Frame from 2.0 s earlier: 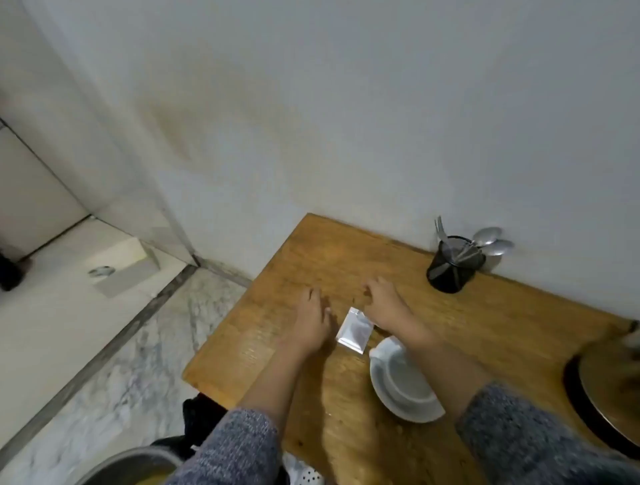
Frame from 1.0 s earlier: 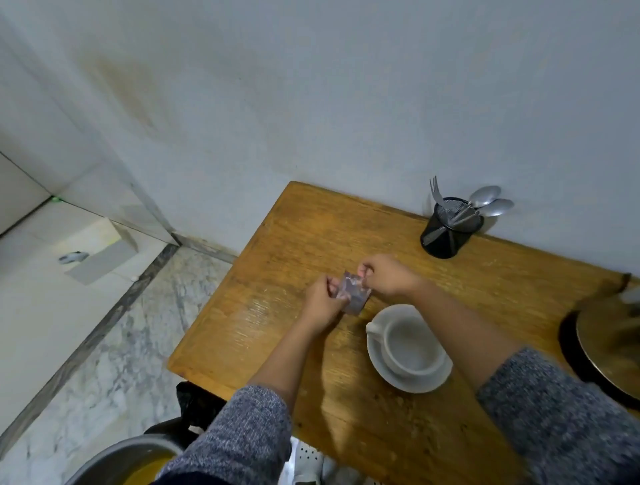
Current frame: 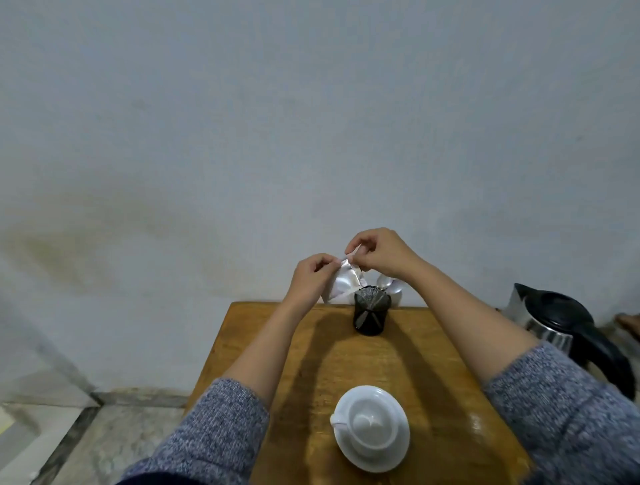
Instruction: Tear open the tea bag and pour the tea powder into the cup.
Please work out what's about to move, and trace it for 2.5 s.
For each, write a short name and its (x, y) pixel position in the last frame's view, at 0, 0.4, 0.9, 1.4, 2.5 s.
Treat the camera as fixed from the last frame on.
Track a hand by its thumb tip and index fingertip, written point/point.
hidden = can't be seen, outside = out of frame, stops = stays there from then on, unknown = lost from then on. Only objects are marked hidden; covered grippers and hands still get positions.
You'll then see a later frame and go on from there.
silver foil tea sachet: (343, 281) (345, 291) (341, 303) (300, 307) (229, 371)
left hand: (340, 261)/(344, 265) (340, 269)/(347, 272) (339, 281)/(346, 284) (298, 286)/(301, 301) (224, 353)/(229, 350)
right hand: (354, 260)/(349, 258) (354, 269)/(349, 270) (350, 281)/(345, 284) (311, 307)/(307, 308) (275, 420)/(266, 430)

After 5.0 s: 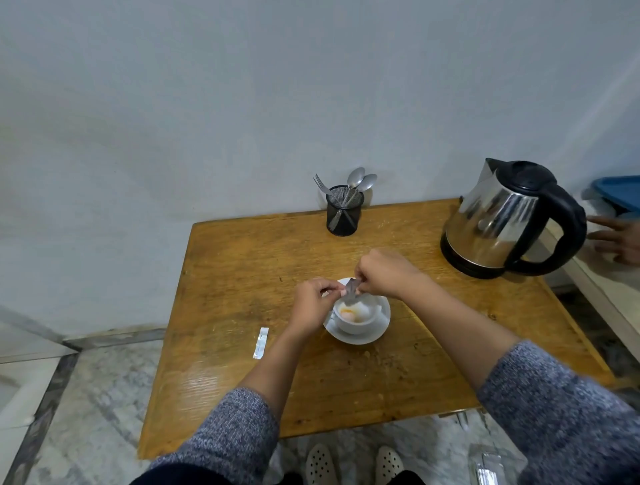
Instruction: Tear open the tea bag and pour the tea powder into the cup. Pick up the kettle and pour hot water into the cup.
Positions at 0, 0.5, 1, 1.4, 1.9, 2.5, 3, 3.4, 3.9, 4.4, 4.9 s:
silver foil tea sachet: (351, 291) (354, 285) (354, 286) (340, 278) (275, 308) (270, 350) (264, 354) stops
steel electric kettle with black handle: (504, 219) (504, 219) (504, 219) (504, 219) (504, 219) (504, 219) (504, 219) (504, 219) (508, 216) (513, 176) (436, 237)
left hand: (344, 292)/(345, 288) (345, 286)/(345, 282) (346, 285)/(346, 281) (326, 281)/(328, 280) (260, 318)/(258, 317) (257, 363)/(252, 352) (321, 311)/(329, 306) (331, 304)/(339, 303) (329, 307)/(335, 307) (339, 306)/(342, 302) (336, 306)/(340, 304)
right hand: (358, 288)/(363, 285) (364, 279)/(364, 283) (358, 281)/(365, 278) (349, 275)/(341, 266) (280, 300)/(278, 294) (278, 345)/(273, 334) (475, 169)/(473, 155) (601, 202)/(576, 204) (588, 214)/(571, 224) (611, 143)/(593, 175) (483, 168)/(499, 196)

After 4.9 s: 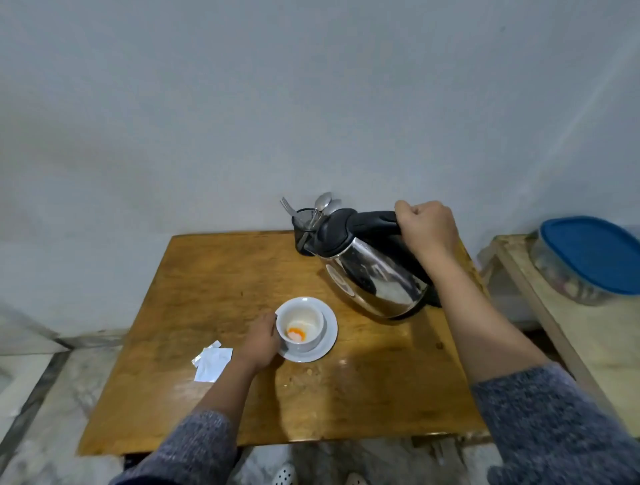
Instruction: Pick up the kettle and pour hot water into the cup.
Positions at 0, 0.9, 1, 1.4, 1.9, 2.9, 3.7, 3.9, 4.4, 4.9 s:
steel electric kettle with black handle: (372, 265) (362, 293) (363, 294) (364, 292) (367, 290) (364, 290) (369, 292) stops
left hand: (280, 324)/(286, 323) (277, 320)/(283, 319) (278, 320)/(283, 321) (279, 321)/(282, 321) (285, 327)/(287, 316) (286, 333)/(285, 316) stops
right hand: (405, 204)/(413, 231) (342, 234)/(358, 253) (345, 236)/(360, 254) (344, 238)/(359, 253) (346, 233)/(363, 249) (337, 231)/(352, 246) (337, 234)/(352, 251) (333, 235)/(349, 251) stops

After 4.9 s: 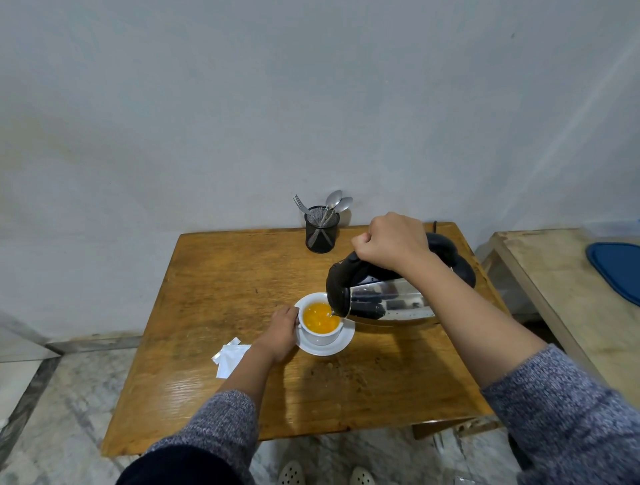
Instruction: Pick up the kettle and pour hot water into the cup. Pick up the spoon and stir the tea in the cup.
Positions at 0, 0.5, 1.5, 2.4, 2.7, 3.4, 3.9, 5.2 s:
steel electric kettle with black handle: (390, 288) (395, 298) (461, 246) (455, 243) (462, 244) stops
metal spoon: (327, 210) (327, 210) (327, 210) (327, 210) (327, 210) (327, 210) (326, 209) (347, 278)
left hand: (308, 326)/(305, 309) (298, 317)/(301, 312) (301, 321)/(303, 312) (304, 320)/(306, 311) (306, 320)/(309, 312) (305, 320)/(309, 312) (300, 323)/(304, 309) (303, 312)/(307, 309)
right hand: (363, 233)/(381, 246) (409, 232)/(426, 247) (546, 244)/(518, 253) (534, 246)/(516, 254) (527, 225)/(514, 225) (337, 217)/(331, 219) (324, 215)/(329, 216) (359, 273)/(362, 279)

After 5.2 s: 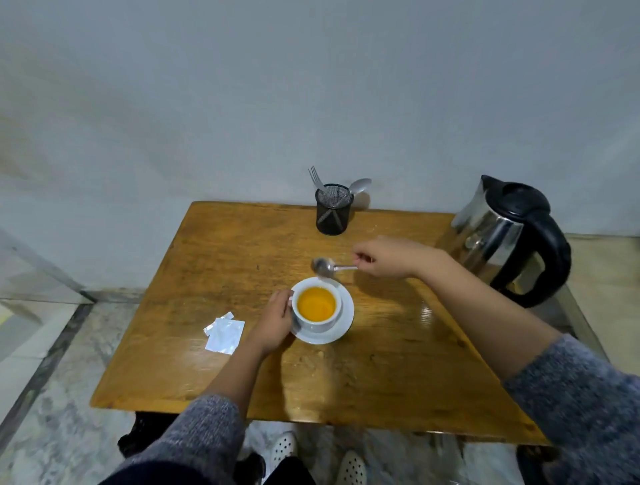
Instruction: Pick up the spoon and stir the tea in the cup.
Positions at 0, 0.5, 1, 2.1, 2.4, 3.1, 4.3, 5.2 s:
metal spoon: (345, 267) (336, 304) (316, 295) (311, 293) (320, 290) (314, 292) (309, 289) (314, 284)
right hand: (359, 263)/(363, 270) (349, 298)/(345, 302) (316, 287)/(315, 290) (306, 280)/(308, 282) (314, 281)/(315, 281) (309, 278)/(311, 279) (301, 272)/(304, 276) (312, 274)/(313, 276)

